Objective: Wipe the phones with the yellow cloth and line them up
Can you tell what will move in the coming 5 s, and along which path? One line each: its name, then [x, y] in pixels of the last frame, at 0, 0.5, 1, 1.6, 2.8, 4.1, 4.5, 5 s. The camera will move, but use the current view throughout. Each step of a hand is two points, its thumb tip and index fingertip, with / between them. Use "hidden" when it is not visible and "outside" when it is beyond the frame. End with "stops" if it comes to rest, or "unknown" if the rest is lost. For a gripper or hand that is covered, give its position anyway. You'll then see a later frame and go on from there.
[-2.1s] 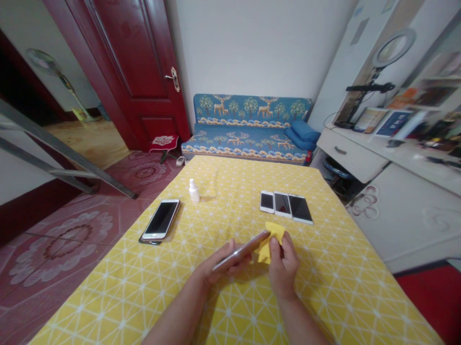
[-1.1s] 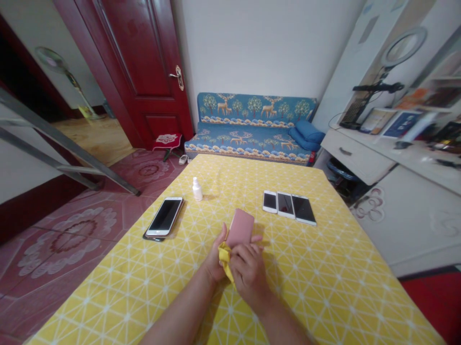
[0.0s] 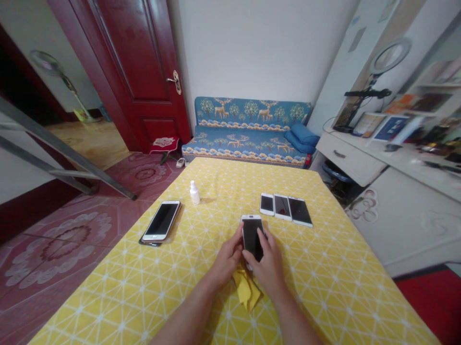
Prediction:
yellow cloth: [246, 288] [246, 288] [246, 288] [246, 288] [232, 261] [246, 261] [269, 250] [273, 244]
white phone with pink back: [253, 240] [248, 220] [252, 223] [307, 246] [311, 246] stops
white phone in brown case: [162, 220] [162, 220] [162, 220] [162, 220] [162, 220] [230, 220] [228, 226] [242, 240]
left hand: [247, 246]/[249, 226] [240, 241]/[243, 228] [237, 242]/[244, 232] [237, 242]/[245, 235] [201, 226]/[204, 216] [217, 222]/[238, 222] [228, 231]/[228, 218] [243, 242]/[241, 228]
right hand: [248, 249]/[258, 229] [244, 229]/[249, 212] [247, 234]/[253, 217] [298, 258]/[308, 242] [241, 271]/[228, 256] [250, 263]/[244, 256] [269, 244]/[269, 241] [277, 245]/[276, 238]

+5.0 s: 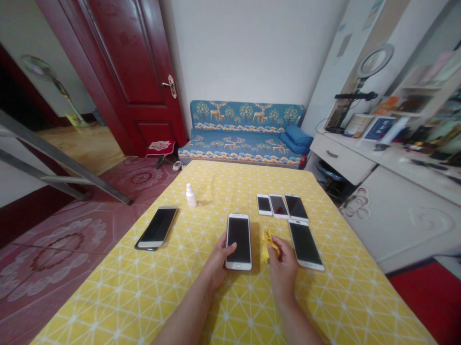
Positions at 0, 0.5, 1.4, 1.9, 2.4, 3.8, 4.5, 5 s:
yellow cloth: [269, 244] [235, 256] [241, 251] [237, 253] [259, 235] [238, 263] [233, 259] [272, 233]
white phone in brown case: [238, 241] [238, 240] [249, 249] [231, 240] [250, 261] [239, 247] [247, 245] [251, 263]
left hand: [239, 243]/[237, 229] [230, 234]/[246, 238] [223, 236]/[252, 240] [219, 231]/[239, 232] [242, 243]/[258, 244] [236, 241]/[237, 245] [240, 247]/[258, 254] [249, 266]/[263, 256]
right hand: [272, 245]/[271, 238] [236, 269]/[226, 265] [243, 261]/[232, 257] [247, 260]/[238, 257] [266, 242]/[259, 237] [246, 276]/[238, 270] [241, 271]/[233, 263] [276, 243]/[272, 232]

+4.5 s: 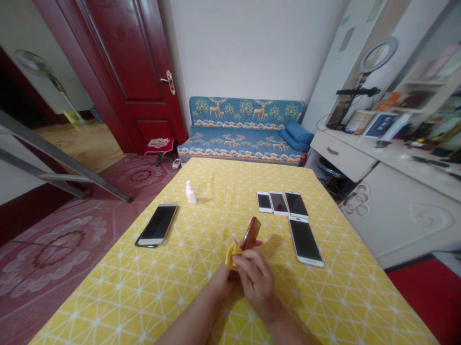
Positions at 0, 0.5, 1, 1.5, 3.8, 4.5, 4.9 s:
yellow cloth: [233, 256] [272, 230] [225, 264] [256, 246] [241, 293] [231, 288] [233, 294]
white phone in brown case: [247, 241] [251, 260] [228, 240] [242, 251] [285, 233] [288, 235] [288, 235]
left hand: [240, 244]/[258, 251] [249, 263]/[264, 253] [223, 234]/[241, 228] [241, 241]/[251, 242] [264, 206]/[264, 198] [165, 230]/[155, 215] [168, 230]/[147, 207]
right hand: [242, 268]/[233, 260] [276, 240]/[272, 229] [234, 270]/[222, 268] [260, 243]/[256, 238] [281, 246]/[282, 229] [222, 299]/[222, 274] [225, 287]/[226, 274]

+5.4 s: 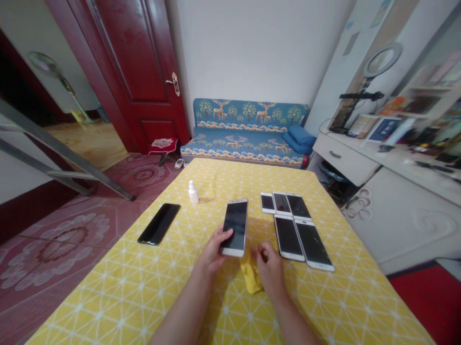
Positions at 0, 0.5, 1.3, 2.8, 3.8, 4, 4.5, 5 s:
yellow cloth: [251, 274] [265, 233] [258, 234] [266, 238] [264, 235] [261, 234] [228, 249] [222, 254]
gold phone: [235, 227] [242, 238] [249, 260] [252, 265] [241, 256] [242, 253] [235, 248] [241, 247]
left hand: [233, 230]/[236, 221] [229, 227]/[250, 233] [244, 239]/[262, 256] [247, 244]/[264, 257] [248, 243]/[261, 258] [239, 236]/[261, 250] [229, 234]/[250, 233] [241, 240]/[250, 236]
right hand: [253, 247]/[257, 256] [270, 246]/[270, 243] [264, 240]/[265, 220] [271, 235]/[266, 225] [264, 242]/[265, 225] [261, 239]/[261, 225] [232, 262]/[227, 243] [231, 262]/[223, 242]

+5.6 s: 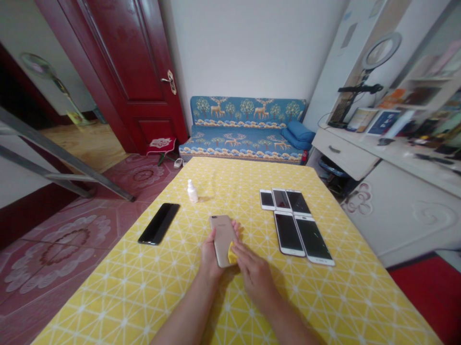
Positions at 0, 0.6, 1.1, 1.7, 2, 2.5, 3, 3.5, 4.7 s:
yellow cloth: [233, 253] [239, 300] [239, 300] [239, 300] [239, 300] [239, 300] [239, 300] [239, 300] [231, 300]
white phone with pink back: [315, 240] [315, 240] [315, 240] [315, 240] [315, 240] [314, 234] [314, 231] stops
gold phone: [225, 241] [245, 236] [258, 233] [267, 232] [268, 231] [269, 233] [270, 233] [270, 227] [270, 222]
left hand: [218, 225]/[232, 221] [241, 239]/[235, 216] [250, 243]/[252, 227] [248, 240]/[250, 228] [248, 239]/[250, 229] [248, 239]/[251, 230] [278, 274]/[263, 225] [279, 250]/[267, 221] [169, 225]/[155, 215]
right hand: [241, 258]/[231, 248] [250, 252]/[250, 235] [249, 253]/[249, 230] [259, 246]/[266, 228] [258, 246]/[265, 228] [295, 246]/[308, 237] [290, 240]/[306, 233] [288, 239]/[306, 231] [228, 309]/[229, 288]

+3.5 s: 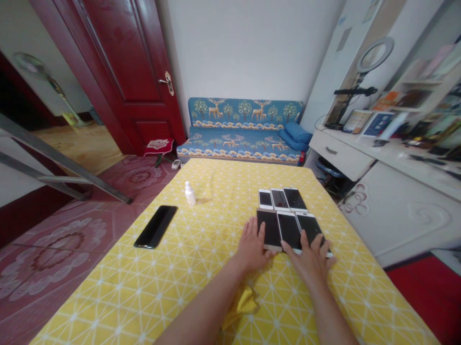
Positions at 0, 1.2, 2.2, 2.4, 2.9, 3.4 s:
yellow cloth: [243, 304] [229, 305] [267, 237] [236, 255] [244, 239] [243, 242]
black phone: [156, 226] [162, 220] [232, 237] [237, 238] [241, 257] [244, 262]
left hand: [278, 252]/[265, 223] [166, 227]/[152, 217] [229, 232]/[244, 233] [228, 228]/[250, 237] [231, 232]/[254, 238] [229, 235]/[257, 251]
right hand: [286, 241]/[304, 232] [227, 314]/[227, 292] [275, 239]/[273, 237] [247, 263]/[242, 259] [253, 252]/[244, 236] [249, 257]/[238, 247]

